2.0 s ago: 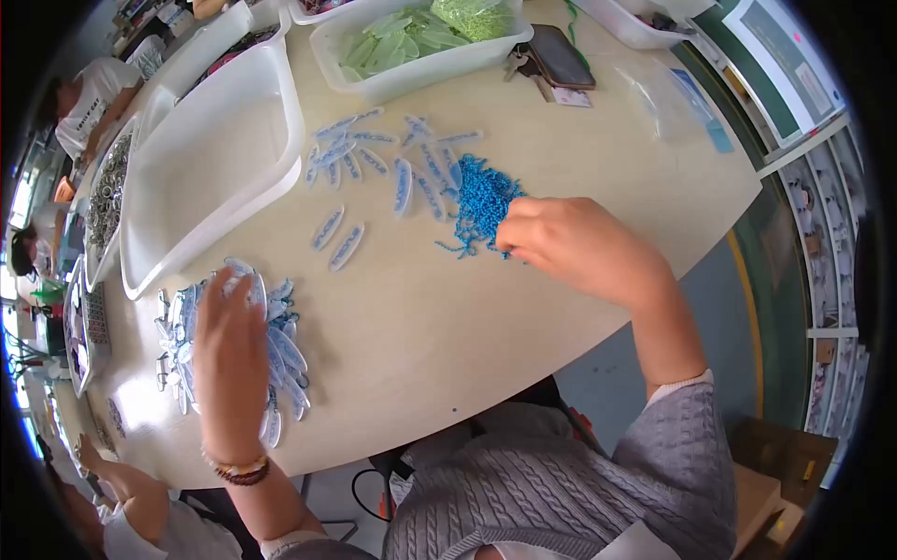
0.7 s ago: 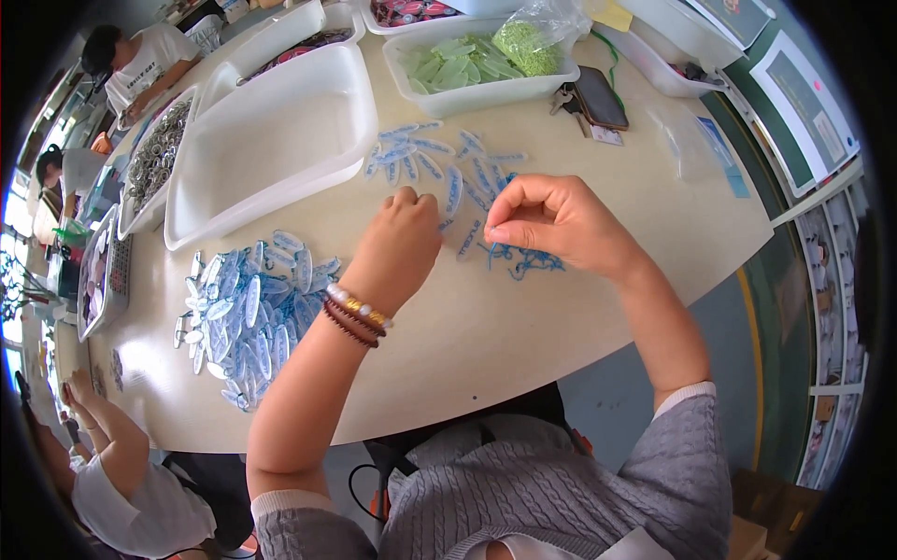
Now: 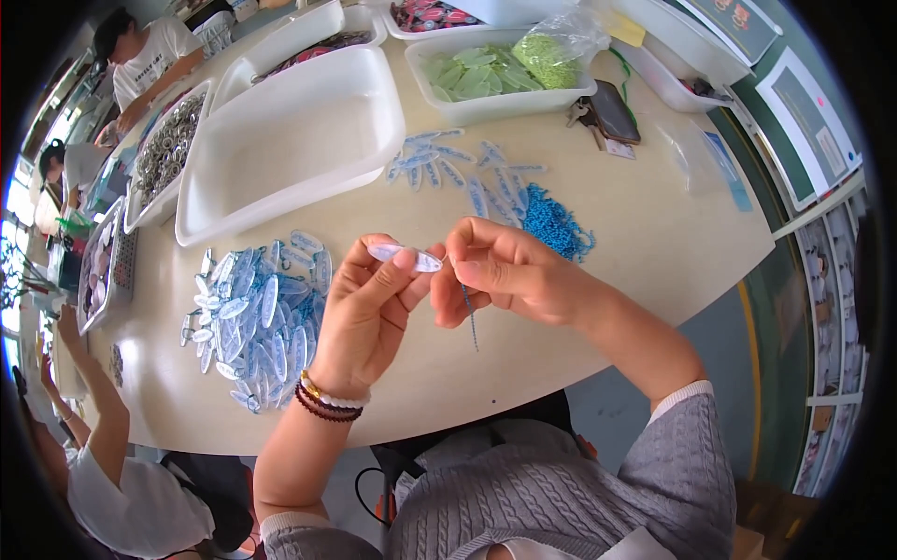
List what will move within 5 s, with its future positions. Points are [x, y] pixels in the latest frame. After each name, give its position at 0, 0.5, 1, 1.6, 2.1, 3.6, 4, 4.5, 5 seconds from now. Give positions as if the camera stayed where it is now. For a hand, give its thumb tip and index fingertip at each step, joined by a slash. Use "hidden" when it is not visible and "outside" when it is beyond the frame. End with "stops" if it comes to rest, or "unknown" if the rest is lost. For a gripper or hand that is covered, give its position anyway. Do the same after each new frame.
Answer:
clear oval tag with blue print: [405, 258] [432, 294] [445, 309] [446, 309] [446, 309] [435, 332] [426, 334] [418, 324] [411, 314]
blue ball chain: [469, 315] [469, 233] [472, 242] [471, 248] [474, 250] [438, 289] [430, 291] [421, 286] [428, 277]
left hand: [399, 256]/[399, 241] [435, 301]/[456, 275] [443, 319]/[468, 288] [446, 317]/[469, 296] [447, 316]/[470, 298] [434, 314]/[455, 292] [427, 307]/[455, 289] [406, 294]/[431, 294] [437, 312]/[442, 307]
right hand: [463, 260]/[463, 265] [473, 178]/[448, 179] [475, 189]/[448, 188] [477, 193]/[443, 189] [479, 193]/[449, 192] [435, 278]/[434, 265] [432, 282]/[432, 272] [423, 274]/[428, 321] [433, 252]/[420, 239]

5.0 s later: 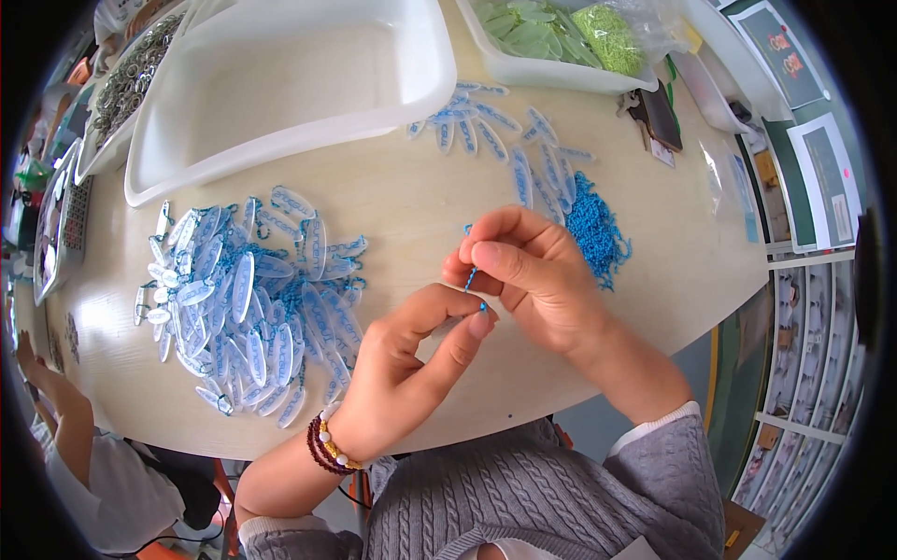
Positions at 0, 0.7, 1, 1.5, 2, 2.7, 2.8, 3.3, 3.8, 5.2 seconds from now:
clear oval tag with blue print: [446, 328] hidden hidden hidden [436, 318] [416, 338] [412, 342] hidden hidden hidden
clear oval tag with blue print: [530, 240] [530, 240] [530, 240] [530, 240] [530, 240] [530, 240] [530, 240] [530, 240] [516, 239] [491, 302]
blue ball chain: [471, 280] [477, 296] [470, 294] [474, 309] [464, 310] [451, 312] [437, 328] hidden hidden hidden
left hand: [478, 326]/[481, 318] [467, 324]/[474, 324] [464, 319]/[467, 320] [473, 326]/[478, 323] [469, 322]/[471, 319] [444, 328]/[437, 321] [429, 338]/[427, 334] [255, 272]/[244, 240] [512, 238]/[503, 219] [494, 313]/[518, 302]
right hand: [486, 251]/[466, 229] [503, 280]/[494, 260] [501, 287]/[491, 268] [487, 306]/[496, 300] [484, 303]/[491, 294] [469, 319]/[474, 304] [472, 327]/[477, 308] [595, 262]/[595, 251] [584, 257]/[600, 246] [582, 234]/[578, 245]

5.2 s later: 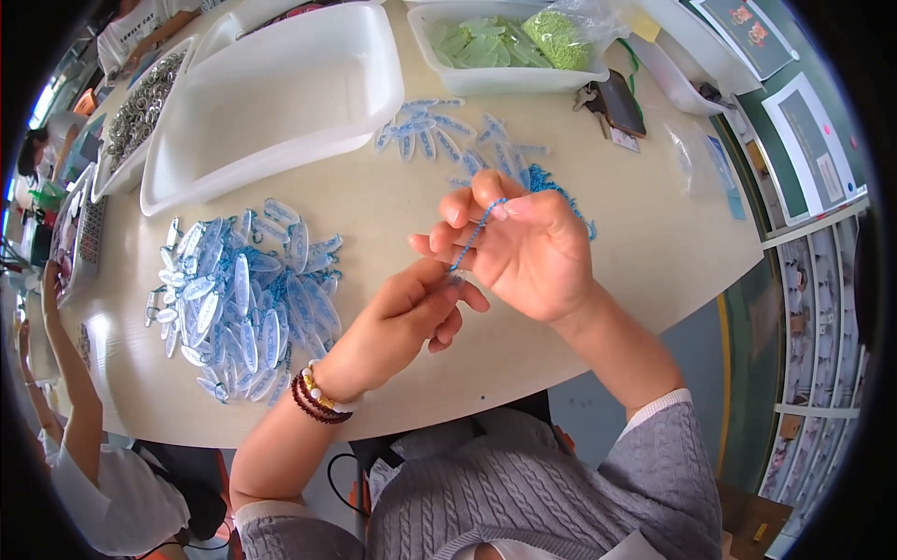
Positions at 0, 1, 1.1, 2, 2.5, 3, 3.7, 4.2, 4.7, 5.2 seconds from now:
blue ball chain: [475, 234] [475, 264] [466, 279] [451, 277] [447, 253] [453, 272] [452, 278] [454, 280] [448, 274] [441, 269]
left hand: [454, 292]/[476, 282] [451, 297]/[468, 267] [446, 296]/[453, 253] [445, 287]/[460, 288] [447, 287]/[464, 290] [445, 284]/[465, 294] [444, 287]/[465, 286] [447, 291]/[464, 292] [443, 283]/[458, 284] [433, 293]/[432, 278]
right hand: [511, 203]/[507, 211] [490, 263]/[489, 259] [482, 286]/[486, 276] [444, 267]/[413, 294] [460, 245]/[436, 210] [467, 264]/[461, 253] [465, 272]/[471, 266] [464, 278]/[469, 269] [468, 271]/[465, 265] [458, 269]/[459, 258]

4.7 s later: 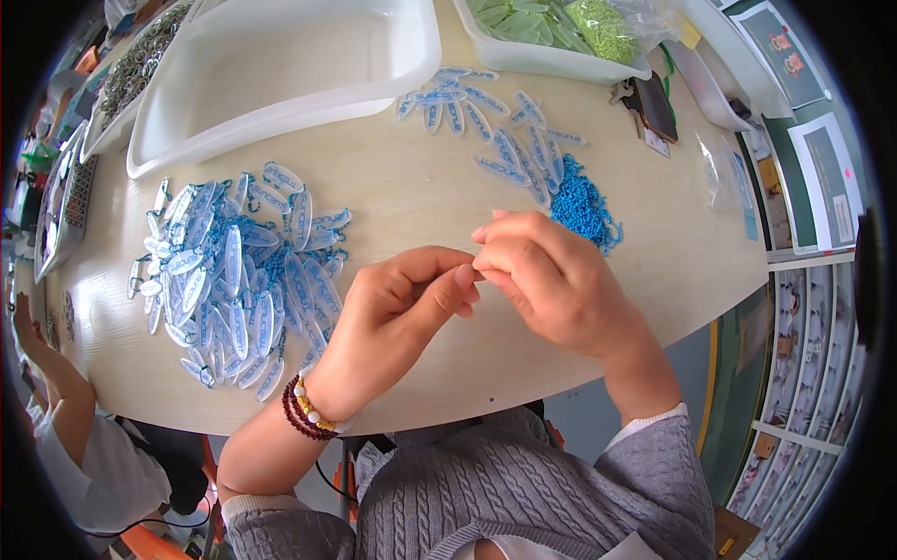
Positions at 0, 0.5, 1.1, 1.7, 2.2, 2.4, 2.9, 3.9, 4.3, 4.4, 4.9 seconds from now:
clear oval tag with blue print: [500, 169] [500, 169] [500, 169] [500, 169] [500, 169] [499, 171] [469, 185] [451, 236] [444, 245] [450, 253] [471, 277]
blue ball chain: [472, 269] [466, 262] [470, 252] [483, 307] hidden hidden hidden hidden hidden hidden hidden
blue ball chain: hidden hidden hidden hidden hidden hidden hidden [561, 236] [518, 221] [518, 208] [509, 210]
left hand: [466, 278]/[480, 278] [453, 287]/[454, 271] [460, 276]/[462, 269] [456, 323]/[467, 316] [363, 231]/[376, 200] [471, 192]/[499, 159] [473, 203]/[477, 177] [453, 254]/[458, 236] [453, 260]/[463, 226] [453, 269]/[466, 231] [470, 286]/[491, 254]
right hand: [493, 266]/[494, 260] [483, 264]/[490, 253] [487, 268]/[492, 262] [507, 292]/[495, 271] [570, 238]/[568, 229] [569, 226]/[568, 222] [566, 229]/[561, 223] [570, 249]/[576, 234] [542, 232]/[545, 224] [536, 220]/[535, 218] [548, 195]/[537, 210]

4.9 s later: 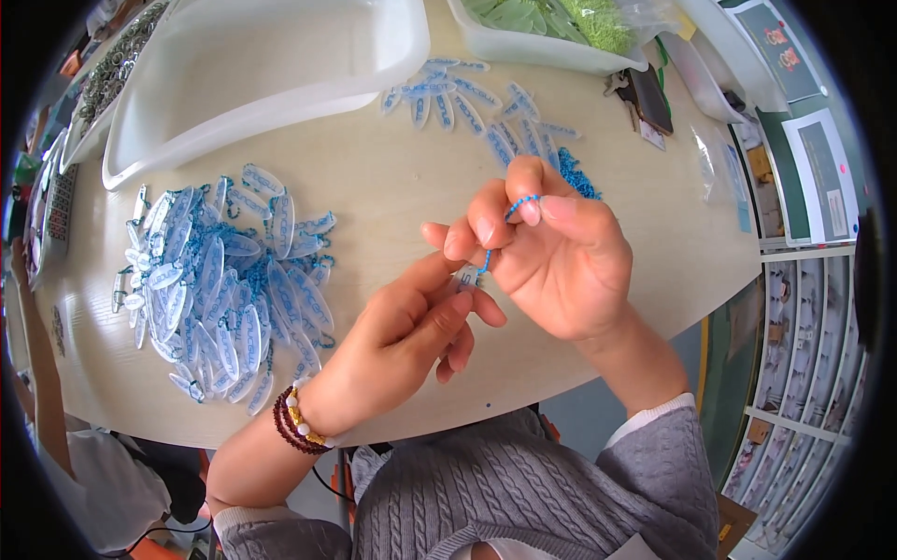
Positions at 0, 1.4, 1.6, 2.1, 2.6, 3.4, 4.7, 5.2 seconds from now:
clear oval tag with blue print: [465, 281] hidden hidden [433, 337] hidden hidden [407, 300] hidden
blue ball chain: [507, 214] [468, 268] [480, 287] [474, 259] [468, 276] [467, 273] [460, 282] hidden
blue ball chain: [475, 265] [475, 265] [475, 265] [475, 265] [475, 265] [475, 265] hidden [450, 241]
left hand: [466, 295]/[487, 258] [445, 271]/[461, 283] [461, 289]/[473, 291] [453, 280]/[470, 288] [436, 270]/[465, 277] [450, 277]/[464, 272] [438, 293]/[433, 293] [354, 205]/[370, 165]
right hand: [552, 200]/[540, 217] [473, 262]/[464, 300] [469, 225]/[416, 267] [488, 245]/[472, 217] [480, 273]/[477, 255] [489, 274]/[481, 254] [481, 281]/[481, 255] [497, 296]/[490, 284]

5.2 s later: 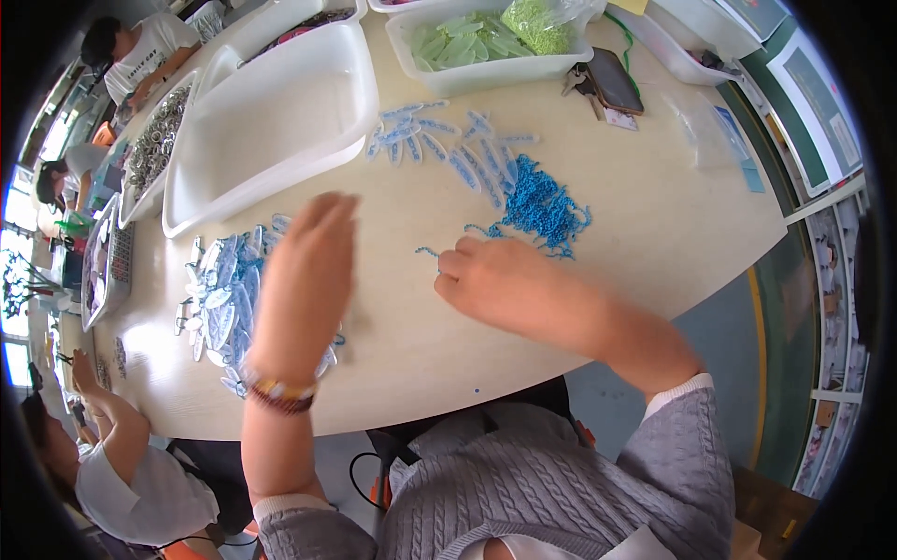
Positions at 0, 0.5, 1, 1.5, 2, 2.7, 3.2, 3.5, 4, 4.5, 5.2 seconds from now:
clear oval tag with blue print: hidden hidden [409, 254] [442, 298] [450, 307] hidden hidden hidden [405, 323] hidden hidden
blue ball chain: [428, 252] [429, 253] [471, 242] [464, 221] [469, 228] [398, 262] [413, 236] [409, 252] [411, 274] hidden hidden
left hand: [341, 233]/[350, 202] [407, 179]/[411, 168] [400, 250]/[410, 231] [447, 308]/[471, 290] [449, 313]/[475, 319] [389, 274]/[419, 290] [404, 285]/[427, 286] [406, 280]/[427, 276] [412, 287]/[434, 290] [424, 296]/[436, 297] [414, 296]/[407, 282]
right hand: [476, 294]/[467, 283] [471, 278]/[469, 270] [469, 191]/[463, 208] [470, 170]/[460, 193] [477, 183]/[464, 203] [419, 246]/[424, 259] [416, 238]/[387, 231] [429, 243]/[413, 222] [429, 278]/[424, 261] [438, 279]/[431, 264] [424, 273]/[419, 263]

